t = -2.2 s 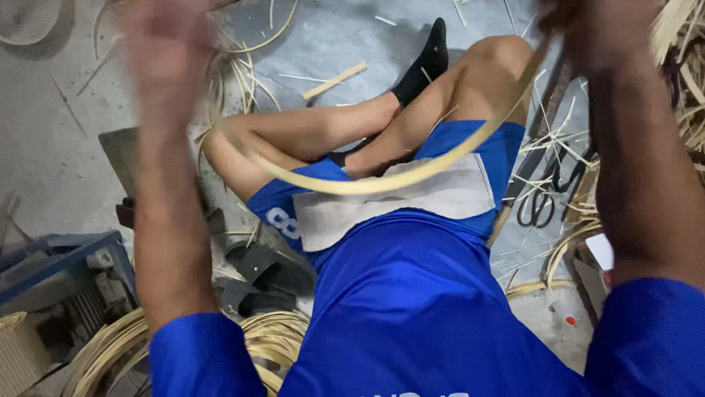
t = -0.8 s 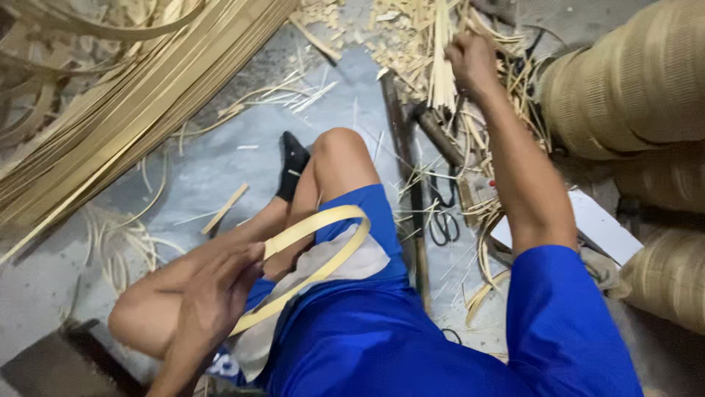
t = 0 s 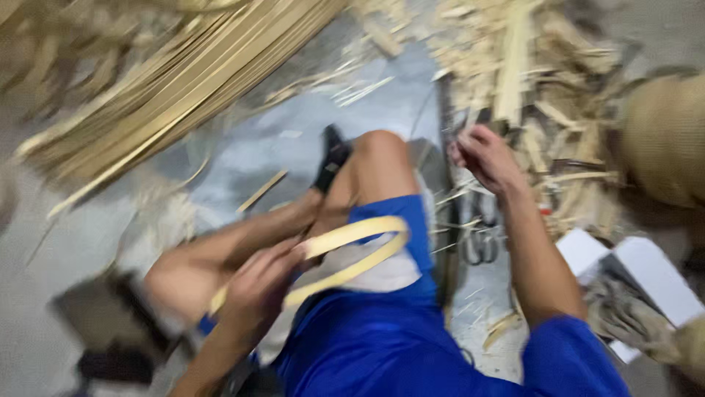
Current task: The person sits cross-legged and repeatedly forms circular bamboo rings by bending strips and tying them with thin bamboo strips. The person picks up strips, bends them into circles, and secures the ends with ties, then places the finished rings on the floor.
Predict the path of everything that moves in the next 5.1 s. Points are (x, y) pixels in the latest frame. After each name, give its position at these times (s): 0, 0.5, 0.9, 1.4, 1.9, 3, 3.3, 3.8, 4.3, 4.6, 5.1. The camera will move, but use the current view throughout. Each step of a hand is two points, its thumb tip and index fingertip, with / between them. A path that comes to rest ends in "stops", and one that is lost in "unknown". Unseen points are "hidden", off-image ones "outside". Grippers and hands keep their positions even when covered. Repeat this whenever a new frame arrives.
wide bamboo strip (ring band): (314, 262) (303, 281) (299, 286) (298, 286) (315, 280) (302, 280) (322, 272) (313, 277) (310, 269) (319, 272) (286, 265)
thin bamboo tie strip: (468, 130) (378, 343) (378, 350) (280, 189) (309, 351) (313, 281) (314, 328) (313, 291) (267, 223) (310, 312) (288, 260)
left hand: (294, 271)/(300, 247) (302, 283)/(303, 257) (309, 285)/(312, 260) (300, 286)/(310, 264) (308, 276)/(312, 261) (304, 256)/(308, 247) (310, 268)/(305, 251) (301, 265)/(309, 254) (301, 268)/(299, 244) (301, 262)/(300, 242) (263, 227)/(264, 207)
right hand: (462, 136)/(461, 138) (336, 286)/(327, 280) (332, 273)/(324, 269) (337, 246)/(340, 241) (315, 273)/(302, 258) (331, 258)/(326, 254) (313, 271)/(295, 269) (330, 296)/(307, 289) (302, 229)/(315, 233) (321, 303)/(292, 291) (276, 218)/(275, 211)

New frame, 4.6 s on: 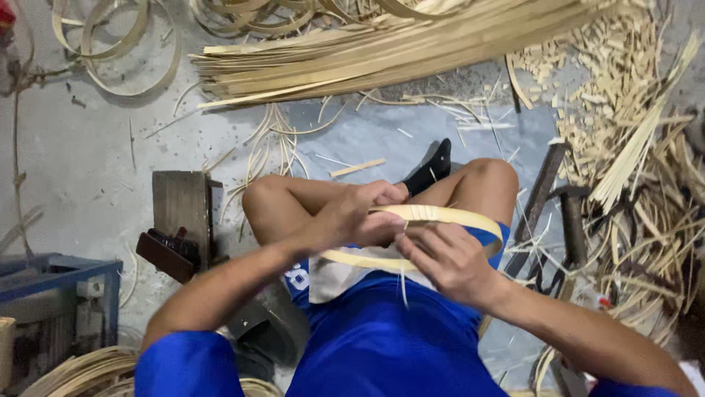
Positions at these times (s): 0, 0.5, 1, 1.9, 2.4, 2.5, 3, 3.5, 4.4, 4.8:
wide bamboo strip (ring band): (408, 237) (386, 218) (372, 183) (375, 158) (360, 156) (364, 167) (361, 170) (370, 173) (365, 181) (370, 179)
thin bamboo tie strip: (403, 259) (384, 217) (366, 194) (361, 205) (368, 208) (379, 217) (372, 224) (370, 191) (372, 174) (371, 186)
left hand: (398, 222)/(400, 207) (379, 180)/(384, 165) (350, 166)/(354, 156) (348, 189)/(351, 188) (355, 199)/(361, 204) (356, 202)/(362, 208) (361, 211)/(364, 219) (365, 213)/(368, 217) (365, 199)/(357, 207) (364, 202)/(357, 210)
right hand: (414, 256)/(397, 233) (407, 170)/(407, 165) (391, 219)/(387, 212) (374, 195)/(368, 195) (379, 214)/(371, 213) (387, 220)/(378, 214) (383, 206)/(368, 189) (368, 198)/(376, 184) (378, 163)/(383, 153) (374, 187)/(374, 177)

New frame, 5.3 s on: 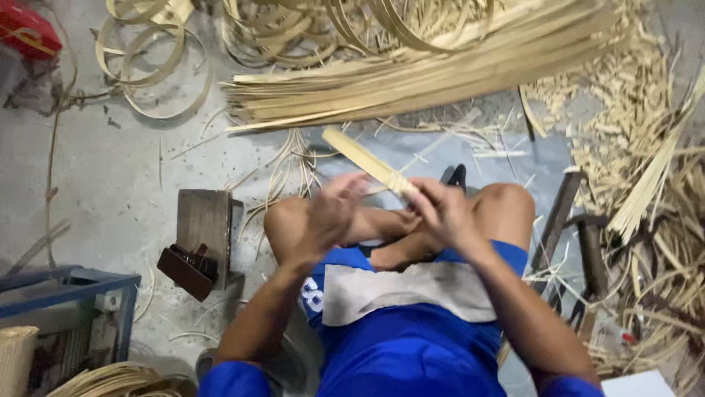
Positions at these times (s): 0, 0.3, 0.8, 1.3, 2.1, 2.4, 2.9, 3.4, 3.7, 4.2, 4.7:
wide bamboo strip (ring band): (374, 168) (393, 163) (415, 195) (365, 197) (464, 193) (405, 148) outside hidden hidden hidden hidden
thin bamboo tie strip: (424, 154) (390, 196) hidden hidden hidden hidden hidden hidden hidden hidden hidden
wide bamboo strip (ring band): hidden hidden hidden hidden hidden hidden hidden hidden hidden (405, 102) (398, 116)
left hand: (362, 180)/(366, 175) (377, 182)/(392, 182) (346, 167)/(368, 162) (331, 115)/(330, 110) (351, 184)/(347, 158) (313, 159)/(322, 155) (155, 104)/(160, 87) (292, 183)/(312, 187) (298, 171)/(316, 175) (359, 114)/(376, 127) (372, 93)/(380, 99)
right hand: (410, 195)/(407, 184) (422, 219)/(416, 201) (515, 177)/(523, 139) (438, 214)/(442, 176) (455, 98)/(468, 78) (496, 136)/(507, 86) (551, 181)/(551, 161) (550, 196)/(541, 193) (540, 192)/(529, 191) (534, 200)/(524, 200) (531, 202)/(522, 203)

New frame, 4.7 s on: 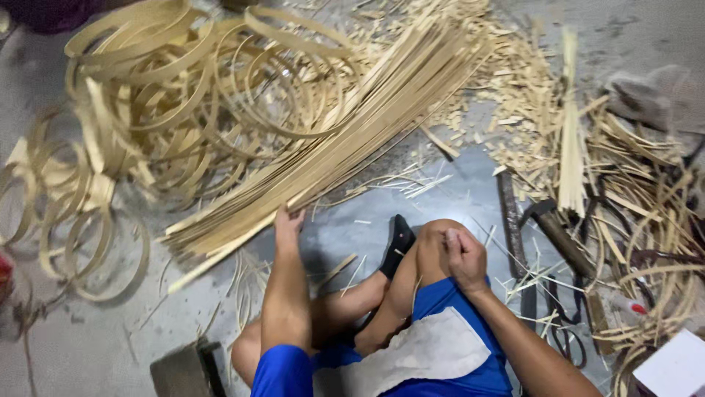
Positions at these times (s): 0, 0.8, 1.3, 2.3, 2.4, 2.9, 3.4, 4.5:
wide bamboo strip (ring band): (314, 193) (354, 206) (367, 253) (333, 361) (328, 366) (341, 332) (363, 332) (371, 318)
long flat bamboo strip: hidden (299, 218) (271, 222) stops
long flat bamboo strip: hidden (395, 158) (331, 199) stops
left hand: (280, 186)/(291, 186) (262, 260)/(263, 255) (239, 296)/(241, 281) (236, 271)/(242, 263) (261, 284)/(264, 274) (335, 321)/(337, 305) (344, 317)/(346, 301) (328, 313)/(336, 296)
right hand: (450, 232)/(445, 233) (485, 214)/(473, 209) (578, 181)/(558, 165) (401, 227)/(394, 218) (385, 274)/(368, 263) (355, 319)/(347, 301) (370, 306)/(349, 289) (514, 275)/(523, 269)

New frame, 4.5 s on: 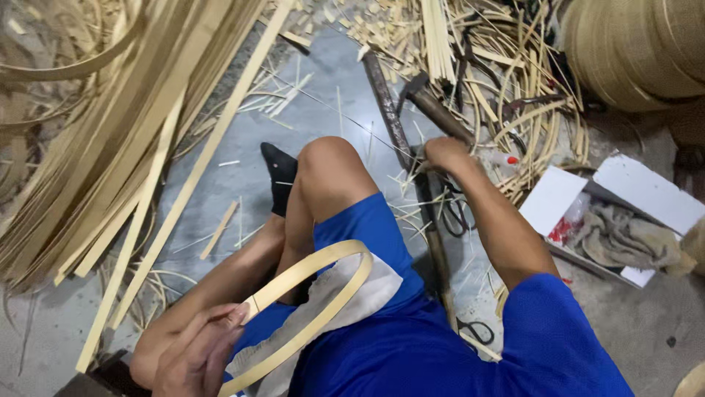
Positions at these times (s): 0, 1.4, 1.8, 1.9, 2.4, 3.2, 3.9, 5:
wide bamboo strip (ring band): (289, 314) (284, 326) (281, 347) (282, 348) (291, 339) (289, 335) (288, 342) (287, 325)
thin bamboo tie strip: hidden (389, 167) (356, 368) (355, 375) (292, 283) (279, 363) outside (280, 361)
left hand: (238, 336)/(237, 315) (266, 333)/(262, 309) (270, 350)/(268, 320) (271, 352)/(268, 322) (281, 354)/(286, 325) (278, 343)/(274, 319) (283, 330)/(267, 318) (254, 325)/(264, 313)
right hand: (422, 167)/(428, 158) (361, 209)/(364, 205) (323, 332)/(310, 336) (320, 340)/(304, 342) (282, 278)/(295, 277) (275, 299)/(267, 299) (275, 316)/(264, 317) (293, 328)/(268, 332)

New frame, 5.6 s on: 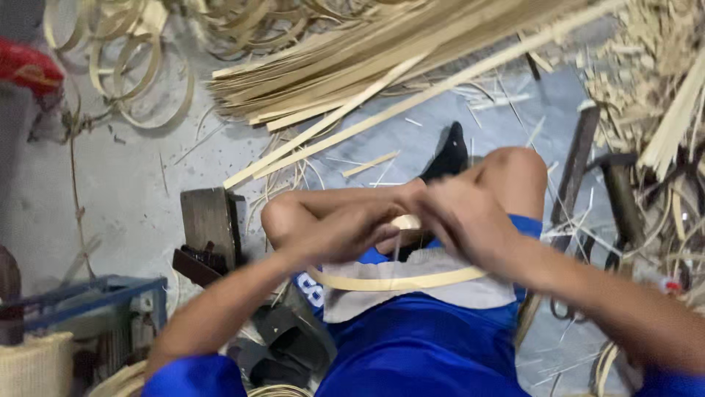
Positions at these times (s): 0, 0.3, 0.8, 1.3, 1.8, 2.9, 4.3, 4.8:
wide bamboo strip (ring band): (405, 251) (413, 254) (399, 235) (377, 170) (364, 138) (366, 171) (375, 156) (390, 170)
thin bamboo tie strip: (397, 254) (392, 305) (384, 221) (388, 230) (360, 195) (376, 221) (420, 185) hidden
left hand: (394, 232)/(401, 222) (397, 225)/(394, 214) (381, 190)/(387, 180) (356, 188)/(353, 171) (342, 188)/(347, 176) (364, 209)/(369, 215) (357, 165)/(380, 153) (309, 152)/(332, 140)
right hand: (417, 218)/(418, 207) (417, 267)/(397, 244) (410, 192)/(412, 185) (398, 236)/(390, 229) (374, 210)/(377, 220) (389, 228)/(381, 225) (415, 192)/(408, 171) (496, 124)/(507, 76)

